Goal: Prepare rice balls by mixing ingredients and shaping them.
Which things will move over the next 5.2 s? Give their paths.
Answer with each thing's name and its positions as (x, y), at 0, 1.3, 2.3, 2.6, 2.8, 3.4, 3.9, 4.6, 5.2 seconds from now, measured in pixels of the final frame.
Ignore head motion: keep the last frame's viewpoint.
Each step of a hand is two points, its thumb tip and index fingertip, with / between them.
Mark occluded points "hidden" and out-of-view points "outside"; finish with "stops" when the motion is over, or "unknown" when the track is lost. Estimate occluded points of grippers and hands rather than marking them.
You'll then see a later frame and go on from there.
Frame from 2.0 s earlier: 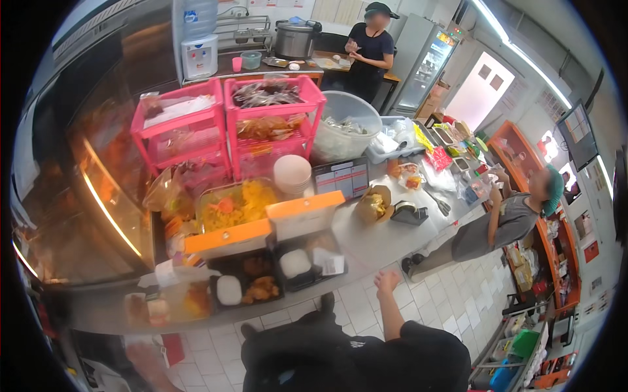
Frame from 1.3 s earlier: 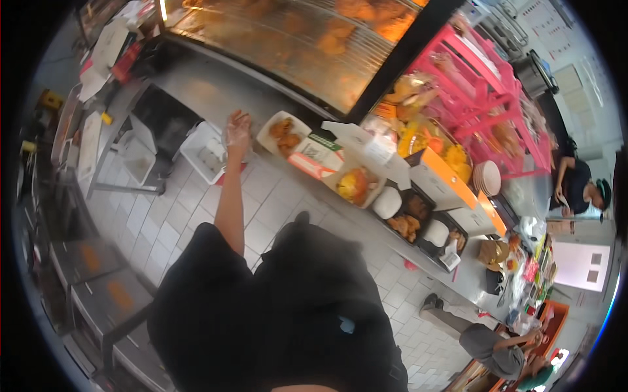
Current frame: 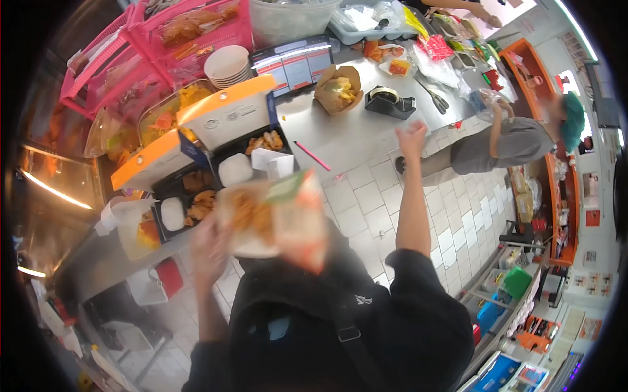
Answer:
green and orange carton of fried chicken: (263, 218) (120, 270) (109, 263) (89, 277) (96, 248) (110, 244) (102, 253) stops
brown paper box of scrambled egg: (339, 90) (336, 91) (114, 273) (111, 255) (114, 250) hidden hidden hidden hidden
white carton of egg with red sauce: (137, 229) (137, 229) (137, 229) (137, 229) (137, 229) (137, 229) (137, 229) (145, 230) (187, 204)
orange-lidded meal box with rice and chicken: (186, 199) (186, 199) (186, 199) (186, 199) (186, 199) (186, 199) (186, 199) (195, 201) (260, 160)
orange-lidded meal box with rice, chicken and ticket: (251, 157) (251, 157) (251, 157) (251, 157) (251, 157) (251, 157) (251, 157) (261, 162) (328, 126)
left hand: (228, 218)/(224, 214) (143, 270)/(142, 279) (116, 274)/(108, 272) (92, 288)/(89, 287) (92, 260)/(91, 254) (100, 251)/(100, 247) (104, 278)/(99, 268) (132, 245)/(132, 240) (176, 218)/(171, 212)
right hand: (396, 127)/(416, 119) (358, 97)/(354, 91) (128, 258)/(130, 258) (126, 248)/(132, 248) (128, 246)/(135, 244) (132, 246)/(134, 238) (136, 253)/(142, 244) (306, 157)/(307, 148) (365, 124)/(367, 117)

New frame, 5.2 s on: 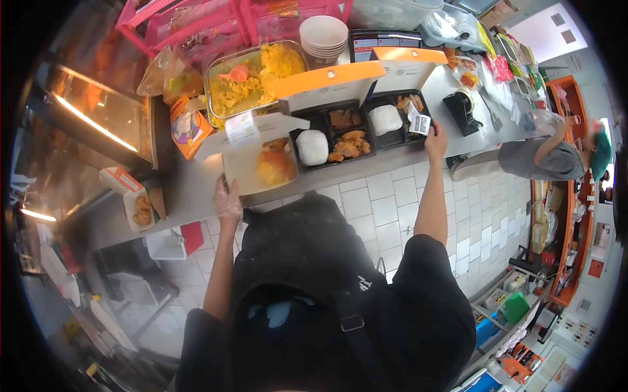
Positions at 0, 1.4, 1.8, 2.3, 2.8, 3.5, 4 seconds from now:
green and orange carton of fried chicken: (137, 204) (163, 201) (162, 198) (156, 205) (134, 212) (144, 211) (182, 190)
white carton of egg with red sauce: (260, 165) (171, 212) stops
orange-lidded meal box with rice and chicken: (332, 135) (291, 153) stops
orange-lidded meal box with rice, chicken and ticket: (399, 118) (327, 139) stops
paper order receipt: hidden hidden hidden (227, 155) (216, 165) hidden hidden
left hand: (233, 178)/(226, 170) (161, 206)/(164, 199) (166, 202)/(165, 191) (153, 184)/(154, 181) (130, 188)/(131, 180) (152, 193)/(148, 187) (185, 199)/(183, 180)
right hand: (431, 124)/(433, 118) (134, 178)/(138, 160) unknown

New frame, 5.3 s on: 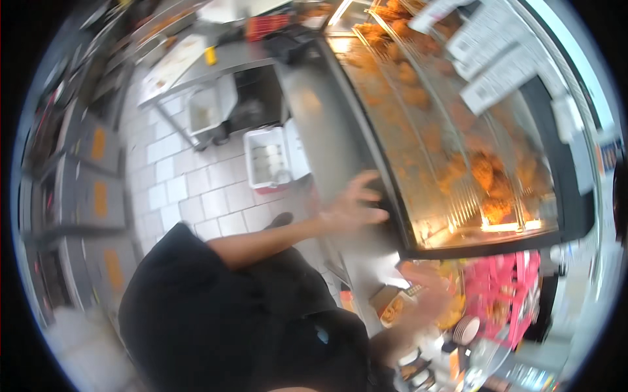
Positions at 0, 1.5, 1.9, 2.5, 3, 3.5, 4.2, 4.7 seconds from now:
navy and white takeaway carton: hidden outside outside (273, 30) (339, 122) stops
breaded chicken cutlet: hidden hidden hidden hidden outside outside (353, 6) (183, 76)
left hand: (384, 217)/(372, 175) (219, 36)/(222, 37) outside outside outside outside (334, 3)/(337, 3) (172, 67)/(174, 67)
right hand: (411, 269)/(417, 244) outside outside (301, 21)/(304, 22) (354, 125)/(370, 125) (332, 176)/(343, 180) (317, 156)/(328, 158) (229, 63)/(233, 61)

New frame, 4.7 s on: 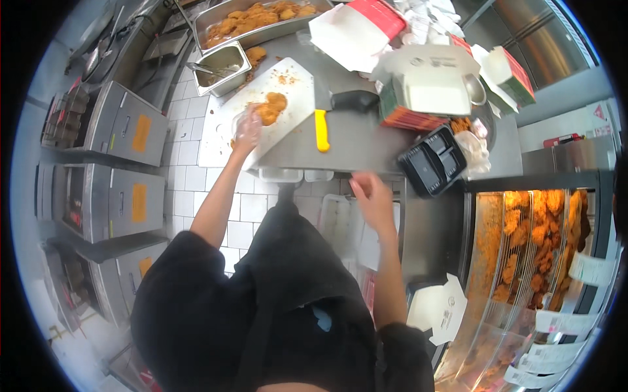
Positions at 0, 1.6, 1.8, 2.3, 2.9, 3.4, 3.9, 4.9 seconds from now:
breaded chicken cutlet: (269, 108) (300, 115) (299, 115) (294, 119) (307, 89) (418, 312) (409, 334) (409, 334)
yellow-handled knife: (320, 115) (319, 131) (306, 117) (301, 115) (328, 114) stops
left hand: (259, 111)/(261, 106) (290, 119)/(282, 105) (292, 118)/(283, 103) (280, 117)/(276, 106) (315, 95)/(321, 89) (425, 326)/(435, 323) (332, 235)/(333, 231) (333, 249)/(347, 249)
right hand: (356, 183)/(361, 177) (311, 127)/(319, 115) (304, 122)/(314, 113) (299, 115)/(309, 110) (353, 201)/(364, 197) (322, 313)/(327, 315) (303, 316)/(304, 316) (277, 306)/(279, 306)

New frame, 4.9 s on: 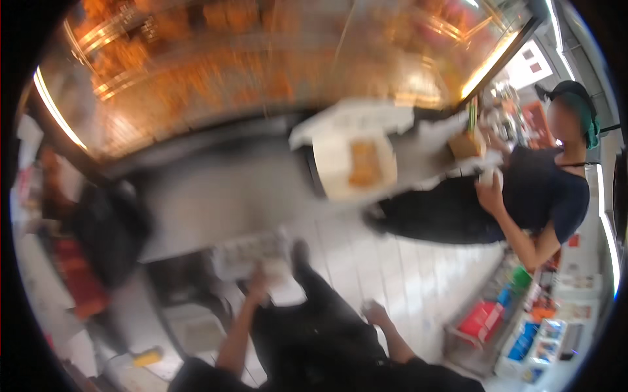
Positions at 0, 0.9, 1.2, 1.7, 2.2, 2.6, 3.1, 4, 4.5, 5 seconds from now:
navy and white takeaway carton: (353, 157) (308, 153) (319, 155) (335, 158) (350, 166) (350, 166) (350, 166) (350, 166) (350, 166) (354, 159)
wrapped white rice ball: (275, 271) (319, 169) (332, 172) (362, 166) (375, 160) stops
orange plastic scoop: hidden hidden hidden (497, 86) (460, 77) (443, 74) (445, 76) (449, 78) (435, 137) (360, 134)
portion of scrambled egg: hidden hidden hidden hidden hidden hidden hidden (422, 82) (384, 159) (285, 182)
left hand: (267, 276)/(262, 260) (329, 171)/(316, 149) (335, 177)/(327, 165) (355, 163)/(344, 150) (315, 190)/(306, 189) (256, 207)/(248, 214) (260, 180)/(252, 191) (291, 183)/(277, 177) (304, 184)/(295, 177) (288, 163)/(282, 157)
right hand: (357, 304)/(356, 301) (361, 168)/(360, 162) (365, 169)/(363, 162) (470, 114)/(464, 110) (422, 78)/(422, 79) (434, 81)/(433, 81) (431, 89)/(431, 91) (453, 86)/(452, 85) (445, 139)/(434, 136) (374, 151)/(366, 148)

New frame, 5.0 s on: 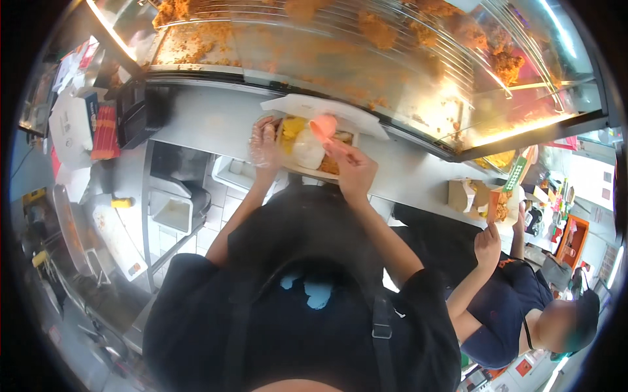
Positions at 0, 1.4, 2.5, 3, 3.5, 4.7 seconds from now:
navy and white takeaway carton: (314, 144) (331, 154) (355, 170) (358, 167) (409, 162) (415, 266)
breaded chicken cutlet: (333, 162) (333, 162) (333, 162) (371, 180) hidden hidden
wrapped white rice ball: (308, 149) (308, 149) (308, 149) (350, 169) (406, 169) hidden
portion of scrambled egg: (291, 130) (291, 130) (291, 130) (331, 139) (371, 135) hidden
left hand: (271, 122)/(273, 116) (299, 146)/(289, 131) (331, 124)/(335, 119) (328, 151)/(322, 148) (375, 157)/(368, 142) (247, 355)/(238, 331)
right hand: (339, 147)/(337, 141) (602, 128)/(597, 113) (376, 139)/(382, 127) (388, 149)/(389, 142) (440, 171)/(464, 163) (267, 290)/(268, 286)

